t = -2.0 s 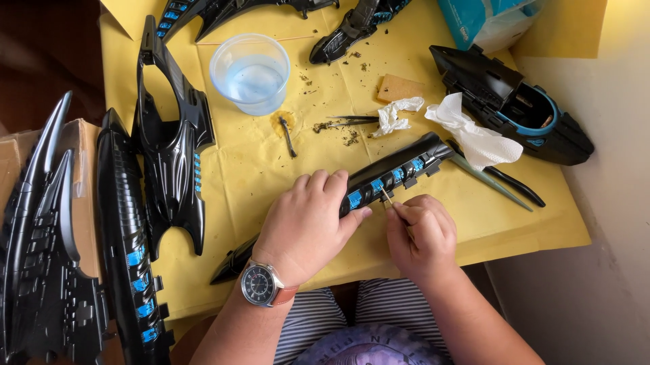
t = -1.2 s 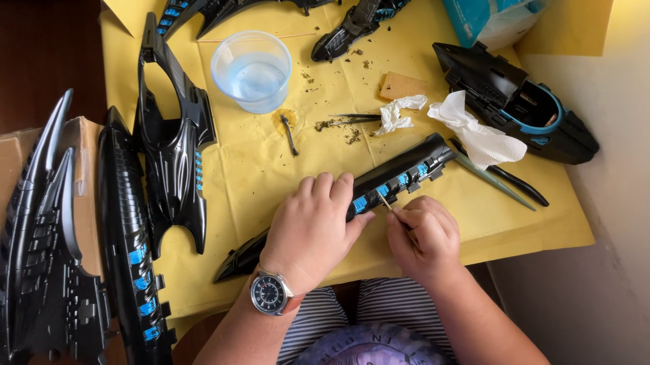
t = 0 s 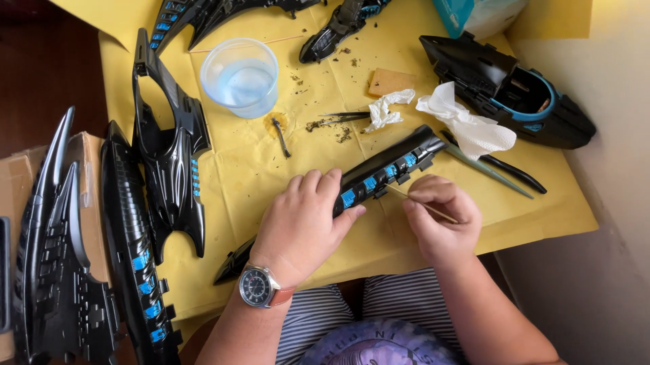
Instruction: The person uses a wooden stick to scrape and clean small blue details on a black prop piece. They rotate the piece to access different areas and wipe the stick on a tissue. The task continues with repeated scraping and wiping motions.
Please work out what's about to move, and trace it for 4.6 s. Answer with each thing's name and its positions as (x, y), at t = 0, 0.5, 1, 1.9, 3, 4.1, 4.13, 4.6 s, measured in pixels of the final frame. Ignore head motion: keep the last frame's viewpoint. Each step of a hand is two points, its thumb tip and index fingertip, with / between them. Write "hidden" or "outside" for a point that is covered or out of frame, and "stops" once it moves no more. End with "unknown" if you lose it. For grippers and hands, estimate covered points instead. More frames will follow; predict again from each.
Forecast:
thin wooden stick: (420, 205) (391, 205) (391, 206) (393, 195) (396, 199) (392, 206) stops
right hand: (409, 200)/(415, 202) (398, 209)/(387, 205) (401, 208)/(391, 209) (403, 201)/(392, 199) (403, 203)/(396, 203) stops

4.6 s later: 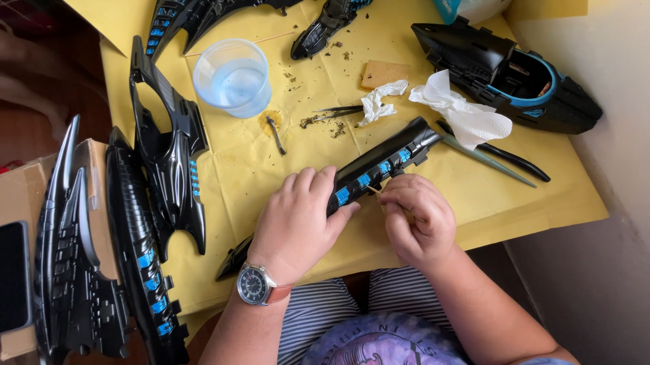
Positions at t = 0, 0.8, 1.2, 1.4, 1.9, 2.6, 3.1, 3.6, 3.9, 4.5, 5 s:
thin wooden stick: (383, 196) (403, 193) (421, 180) (417, 188) (404, 197) (391, 212) (397, 207) stops
left hand: (355, 207)/(331, 172) (356, 206)/(330, 191) (360, 206)/(336, 185) (359, 209)/(338, 174) stops
right hand: (394, 197)/(384, 200) (398, 190)/(389, 190) (408, 174)/(406, 175) (394, 183)/(396, 181) (386, 189)/(389, 191) (373, 200)/(375, 205) (380, 194)/(381, 200) stops

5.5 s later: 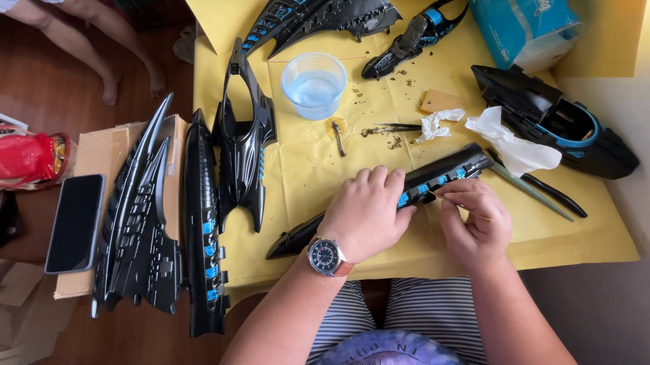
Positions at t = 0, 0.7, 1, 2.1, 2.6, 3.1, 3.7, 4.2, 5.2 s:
thin wooden stick: (462, 207) (463, 206) (453, 212) (477, 215) (456, 213) (445, 212) stops
right hand: (443, 195)/(445, 200) (442, 196)/(442, 200) (436, 199)/(435, 203) (460, 208)/(458, 206) (443, 205)/(440, 204) (436, 204)/(435, 203) (445, 202)/(441, 203) stops

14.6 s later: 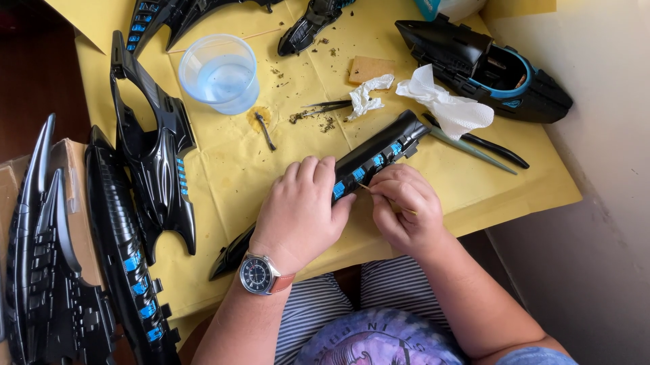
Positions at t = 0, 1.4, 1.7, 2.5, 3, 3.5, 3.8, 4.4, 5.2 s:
long black prop piece with blue details: (341, 171) (341, 171) (343, 171) (338, 169) (331, 172) stops
thin wooden stick: (387, 198) (389, 195) (382, 200) (424, 187) (402, 197) (372, 186) stops
left hand: (354, 197)/(330, 164) (355, 198)/(329, 166) (353, 198)/(329, 164) (349, 196)/(326, 159) (337, 184)/(337, 157) (331, 181)/(337, 155) stops
right hand: (377, 189)/(371, 192) (379, 188)/(375, 188) (378, 188)/(372, 186) (410, 179)/(400, 176) (385, 188)/(384, 188) (364, 172)/(359, 176) stops

